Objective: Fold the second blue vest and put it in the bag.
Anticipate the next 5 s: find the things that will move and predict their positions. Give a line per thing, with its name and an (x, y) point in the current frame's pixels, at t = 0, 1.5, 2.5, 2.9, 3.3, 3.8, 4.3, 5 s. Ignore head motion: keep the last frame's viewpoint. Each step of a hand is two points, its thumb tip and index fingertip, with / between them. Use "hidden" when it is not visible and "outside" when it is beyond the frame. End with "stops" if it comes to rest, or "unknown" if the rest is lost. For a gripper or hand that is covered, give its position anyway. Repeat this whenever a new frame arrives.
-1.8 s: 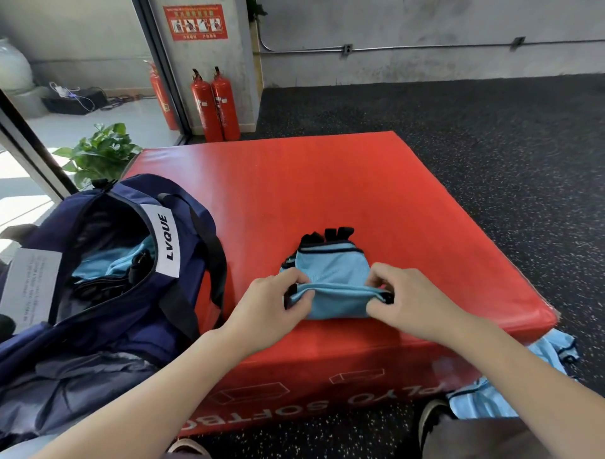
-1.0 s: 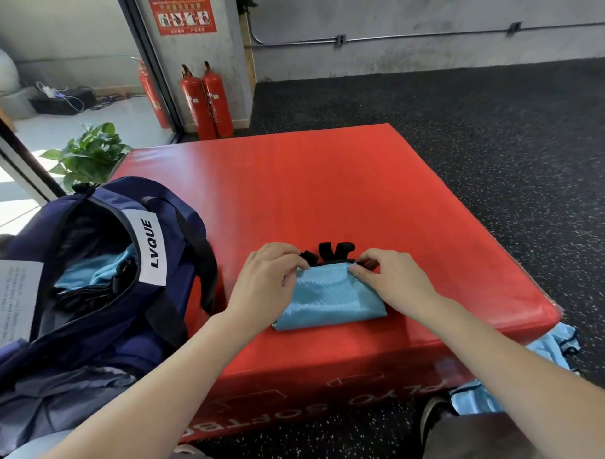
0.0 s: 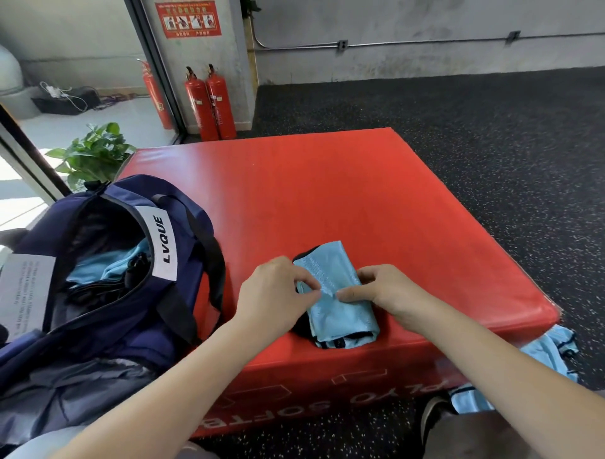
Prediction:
light blue vest with black trim: (336, 295) (19, 252) (103, 247) (103, 247) (103, 247) (103, 247) (103, 247) hidden
navy duffel bag: (106, 298) (106, 298) (106, 314) (70, 301) (15, 256) (43, 303) (17, 317) (253, 257)
left hand: (319, 289)/(320, 286) (12, 271)/outside (85, 251)/(65, 242) (2, 220)/outside outside (43, 240)/(14, 201) (210, 248)/(201, 228) (555, 369)/(544, 352)
right hand: (337, 302)/(338, 288) (74, 231)/(60, 229) (130, 242)/(150, 219) (101, 201)/(121, 165) (47, 139)/(77, 103) (86, 216)/(96, 193) (299, 240)/(298, 227) (572, 361)/(571, 373)

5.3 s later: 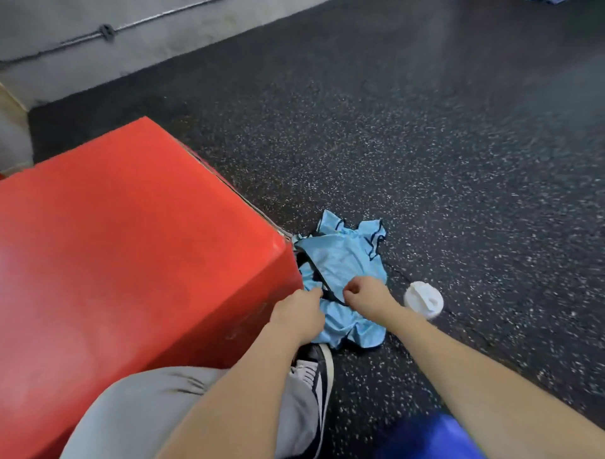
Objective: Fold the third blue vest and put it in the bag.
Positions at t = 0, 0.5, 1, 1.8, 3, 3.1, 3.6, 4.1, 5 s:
light blue vest with black trim: (340, 263) (340, 263) (340, 266) (341, 265) (336, 253) (334, 249) (324, 218) (145, 48) outside
left hand: (319, 309)/(317, 300) (335, 307)/(332, 287) (339, 303)/(333, 276) (346, 304)/(338, 285) (341, 283)/(334, 261) (347, 271)/(338, 246) (265, 87)/(277, 87) unknown
right hand: (349, 295)/(349, 301) (358, 307)/(357, 296) (356, 303)/(356, 304) (359, 304)/(357, 299) (355, 272)/(353, 271) (351, 257)/(348, 255) (315, 85)/(307, 87) unknown

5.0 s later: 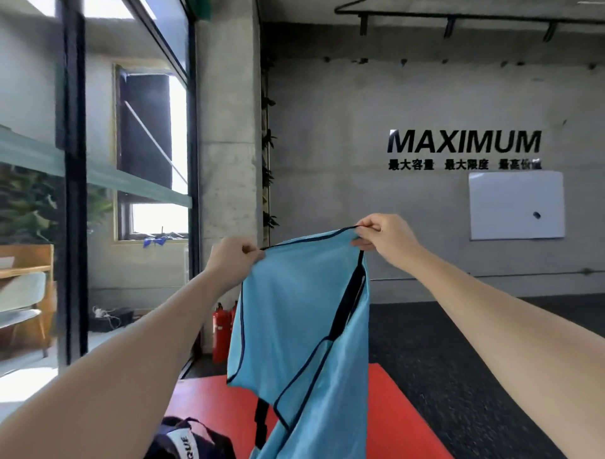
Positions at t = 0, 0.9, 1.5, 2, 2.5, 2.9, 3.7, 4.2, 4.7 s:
light blue vest with black trim: (307, 336) outside outside outside outside outside outside outside outside
left hand: (261, 253)/(255, 264) outside outside outside outside outside outside outside outside
right hand: (360, 230)/(355, 232) outside/(368, 452) outside (338, 452)/(351, 458) outside outside outside outside outside

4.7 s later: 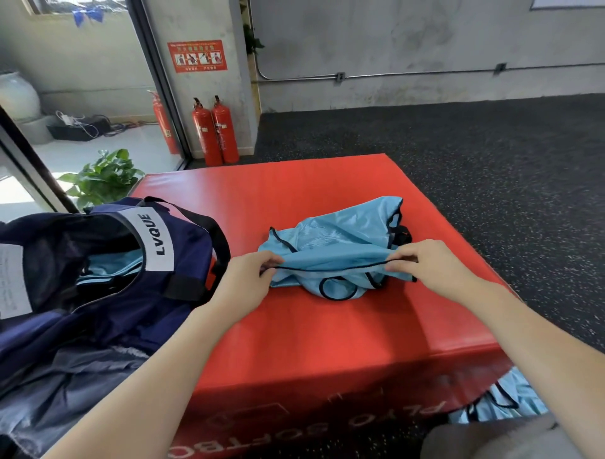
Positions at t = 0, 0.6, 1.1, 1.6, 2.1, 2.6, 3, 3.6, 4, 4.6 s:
light blue vest with black trim: (337, 251) (341, 282) (329, 285) (329, 284) (325, 281) (338, 281) (337, 285) (341, 281) (342, 279) (363, 201)
left hand: (268, 270)/(282, 262) (238, 329)/(272, 332) (263, 267)/(282, 259) (278, 248)/(288, 235) (291, 233)/(297, 230) (256, 251)/(263, 245) (223, 275)/(228, 271) (276, 341)/(264, 330) (272, 327)/(266, 326) (201, 70)/(209, 63)
right hand: (385, 268)/(387, 270) (432, 335)/(441, 327) (315, 260)/(323, 266) (297, 249)/(306, 252) (315, 239)/(309, 238) (402, 240)/(394, 231) (426, 260)/(421, 256) (424, 334)/(424, 320) (436, 314)/(433, 312) (527, 95)/(514, 88)

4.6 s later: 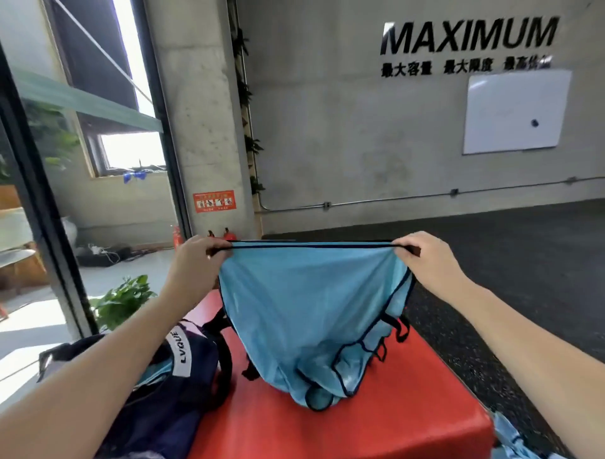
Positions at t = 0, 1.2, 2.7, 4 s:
light blue vest with black trim: (317, 312) (304, 307) (282, 225) (327, 406)
left hand: (227, 250)/(232, 245) (199, 215)/(194, 217) (204, 203)/(204, 199) (248, 357)/(254, 352)
right hand: (396, 250)/(391, 245) (373, 202)/(378, 196) (358, 195)/(357, 191) (393, 349)/(390, 346)

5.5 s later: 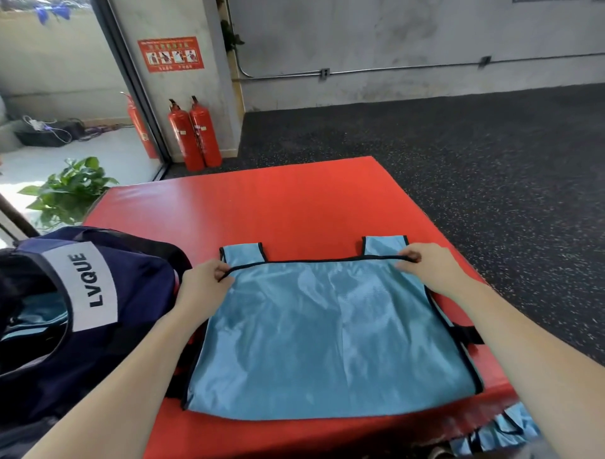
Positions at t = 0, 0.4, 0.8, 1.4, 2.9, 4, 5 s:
light blue vest with black trim: (331, 336) (332, 346) (335, 338) (330, 336) (331, 342) (338, 267) (346, 285)
left hand: (227, 276)/(229, 268) (228, 278)/(226, 276) (231, 272)/(230, 268) (231, 270)/(226, 256) (283, 433)/(251, 388) (284, 241)/(269, 227) (334, 366)/(325, 367)
right hand: (395, 265)/(396, 260) (406, 250)/(405, 243) (397, 257)/(403, 252) (396, 245)/(402, 237) (386, 374)/(386, 321) (345, 303)/(355, 291) (401, 341)/(402, 342)

